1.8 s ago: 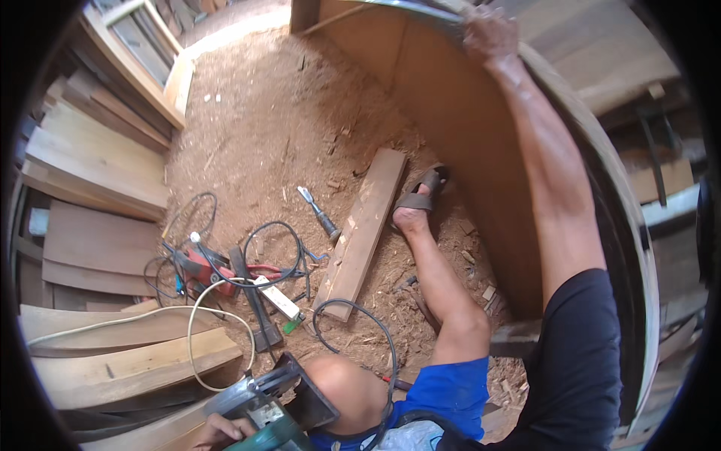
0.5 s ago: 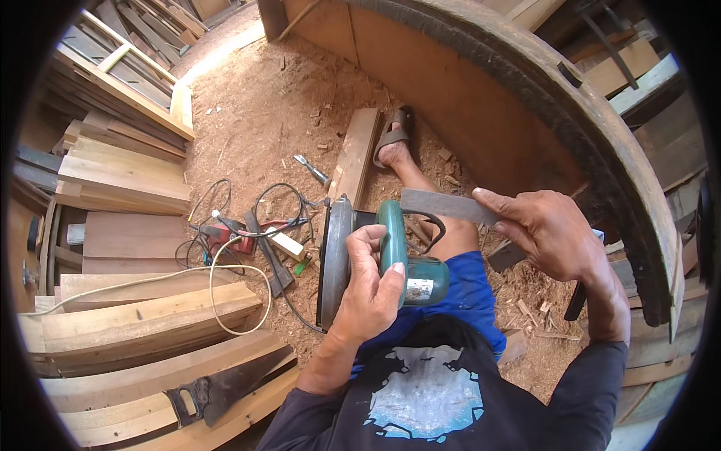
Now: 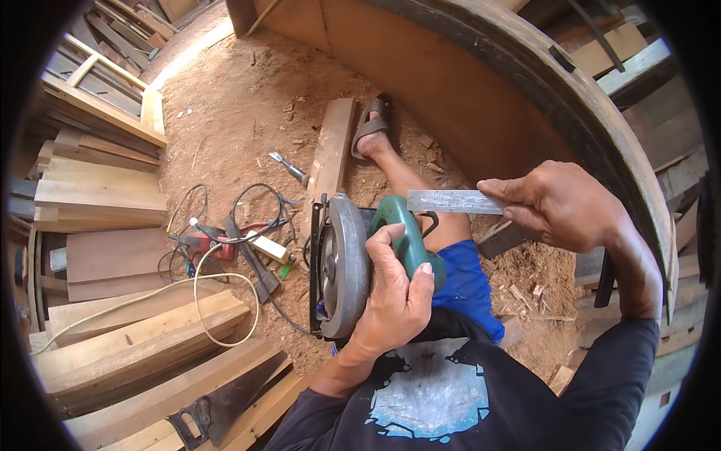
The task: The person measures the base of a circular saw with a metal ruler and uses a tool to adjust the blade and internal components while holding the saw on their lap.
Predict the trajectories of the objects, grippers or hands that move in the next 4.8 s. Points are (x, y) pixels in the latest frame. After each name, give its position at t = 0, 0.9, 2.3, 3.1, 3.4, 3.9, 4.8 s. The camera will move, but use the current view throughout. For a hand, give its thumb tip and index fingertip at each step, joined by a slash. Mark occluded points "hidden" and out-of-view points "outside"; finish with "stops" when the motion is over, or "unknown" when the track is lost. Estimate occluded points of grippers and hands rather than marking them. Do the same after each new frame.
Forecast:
green circular saw: (366, 262) (365, 263) (377, 270) (368, 271) (366, 272) (386, 270) (391, 266)
metal L-shaped square ruler: (507, 204) (491, 206) (525, 280) (506, 292) (490, 290) (514, 318) (545, 292)
left hand: (422, 268)/(396, 228) (423, 266)/(396, 226) (441, 286)/(425, 234) (420, 282)/(399, 230) (403, 304)/(395, 251) (417, 302)/(403, 252) (411, 297)/(421, 248)
right hand: (514, 213)/(489, 187) (479, 212)/(464, 202) (508, 287)/(496, 263) (481, 292)/(452, 265) (472, 297)/(449, 258) (483, 318)/(447, 270) (490, 290)/(453, 262)

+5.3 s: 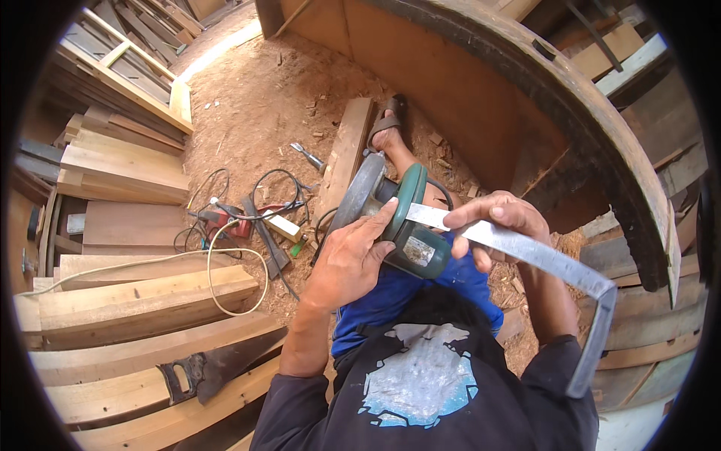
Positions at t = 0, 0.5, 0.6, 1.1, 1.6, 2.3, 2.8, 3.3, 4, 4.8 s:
green circular saw: (389, 216) (381, 224) (382, 224) (381, 224) (381, 221) (377, 221) (374, 219) (373, 220) (369, 220) (339, 230)
metal L-shaped square ruler: (518, 245) (519, 180) (516, 171) (449, 93) (509, 149) (517, 148) (511, 134) (504, 124) (466, 160) (455, 235)
left hand: (389, 245)/(396, 198) (391, 249)/(392, 205) (397, 250)/(398, 204) (397, 247)/(397, 202) (401, 247)/(401, 202) (388, 251)/(389, 206) (387, 257)/(384, 207) (390, 258)/(387, 208) (364, 256)/(361, 209) (321, 263)/(307, 224)
right hand: (497, 207)/(446, 214) (456, 207)/(448, 190) (458, 193)/(450, 177) (425, 164)/(427, 164) (453, 176)/(451, 173) (472, 149)/(475, 139) (460, 141)/(460, 136) (439, 141)/(443, 141) (457, 153)/(458, 151) (460, 249)/(458, 249)

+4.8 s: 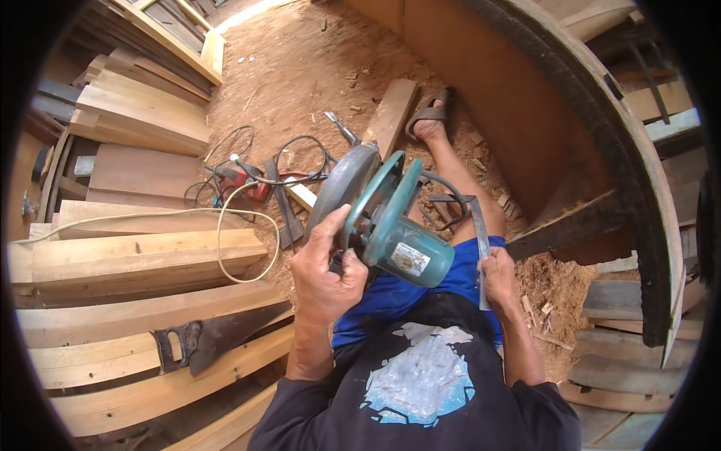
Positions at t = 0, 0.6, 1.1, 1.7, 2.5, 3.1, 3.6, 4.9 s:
green circular saw: (377, 219) (384, 222) (393, 232) (394, 242) (394, 239) (399, 235) (405, 240) (388, 223)
metal L-shaped square ruler: (482, 242) hidden hidden hidden hidden (456, 268) stops
left hand: (351, 251)/(344, 206) (372, 255)/(367, 217) (389, 278)/(376, 280) (403, 312)/(403, 300) (415, 293)/(408, 280) (407, 290)/(402, 275) (407, 304)/(381, 272) (372, 248)/(373, 229)
right hand: (484, 257)/(481, 257) (430, 239)/(415, 205) (448, 275)/(435, 254) (447, 285)/(435, 272) (452, 244)/(440, 214) (452, 222)/(449, 203) (444, 238)/(444, 216) (405, 253)/(391, 213)

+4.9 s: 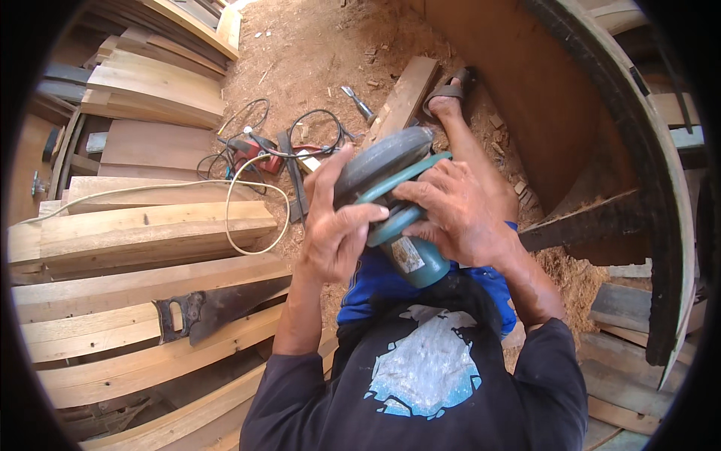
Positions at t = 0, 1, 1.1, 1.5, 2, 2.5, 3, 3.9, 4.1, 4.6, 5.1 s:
green circular saw: (394, 201) (406, 206) (395, 204) (403, 219) (412, 213) (420, 207) (427, 210) (422, 211) (418, 209) (428, 222) (429, 222)
left hand: (375, 226)/(378, 206) (423, 264)/(405, 239) (425, 265)/(405, 242) (416, 266)/(415, 255) (400, 247)/(399, 214) (381, 236)/(386, 212) (386, 248)/(399, 220) (399, 244)/(401, 217) (395, 245)/(395, 220) (406, 293)/(418, 252) (403, 268)/(416, 245)
right hand: (411, 234)/(398, 190) (454, 222)/(450, 182) (437, 217)/(424, 176) (443, 243)/(436, 216) (446, 205)/(459, 176) (461, 183)/(455, 165) (476, 206)/(468, 180) (472, 200)/(468, 192) (464, 207)/(457, 192) (466, 280)/(449, 250) (476, 272)/(458, 240)

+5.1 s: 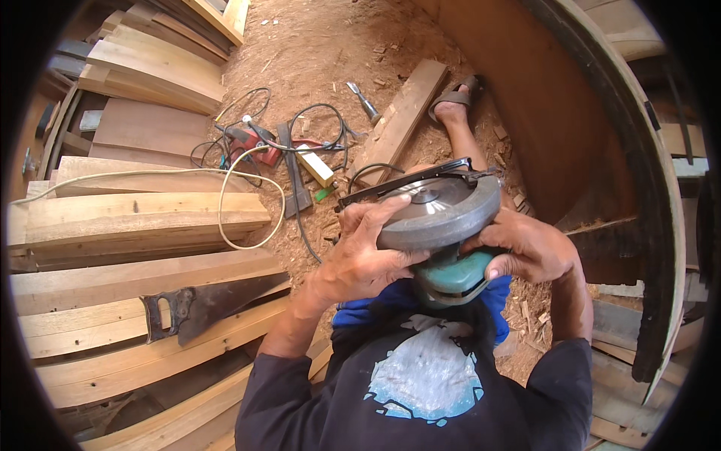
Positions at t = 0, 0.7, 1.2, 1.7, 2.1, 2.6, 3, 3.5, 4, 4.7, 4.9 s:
green circular saw: (437, 232) (421, 227) (412, 225) (397, 216) (408, 226) (447, 222) (440, 226) (438, 229) (436, 229) (433, 213) (429, 211)
left hand: (406, 277)/(422, 254) (388, 280)/(371, 273) (394, 307)/(410, 262) (374, 258)/(384, 232) (429, 283)/(425, 257) (422, 272)/(433, 237) (414, 274)/(426, 239) (448, 285)/(448, 247) (450, 286)/(451, 247) (414, 251)/(427, 224) (387, 238)/(414, 215)
right hand: (484, 286)/(465, 252) (462, 287)/(454, 244) (441, 265)/(445, 239) (401, 265)/(403, 232) (432, 289)/(426, 253) (460, 270)/(462, 240) (453, 271)/(460, 238) (477, 278)/(473, 246) (480, 269)/(483, 251) (455, 249)/(458, 229) (451, 243)/(445, 219)

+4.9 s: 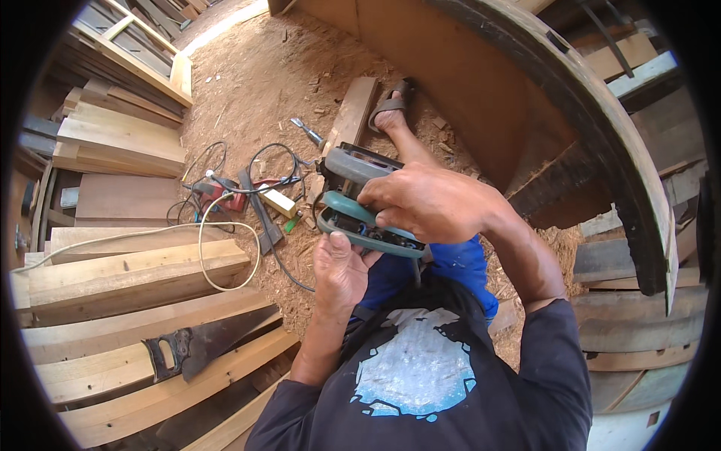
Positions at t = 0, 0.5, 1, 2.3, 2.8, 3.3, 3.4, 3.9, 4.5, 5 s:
green circular saw: (363, 201) (353, 200) (352, 198) (358, 199) (367, 201) (381, 201) (381, 199) (376, 184) (368, 221) (367, 225)
left hand: (333, 234)/(356, 210) (315, 230)/(340, 204) (303, 229)/(330, 204) (287, 233)/(317, 207) (323, 240)/(349, 213) (362, 247)/(371, 218) (367, 246)/(374, 218) (360, 186)/(371, 165) (369, 221)/(370, 209) (372, 246)/(359, 212)
right hand: (388, 220)/(378, 202) (382, 215)/(376, 204) (369, 213)/(360, 198) (402, 230)/(400, 212) (399, 236)/(403, 222) (403, 232)/(412, 223) (405, 227)/(414, 217) (402, 209)/(405, 190) (408, 219)/(398, 196) (413, 234)/(398, 218)

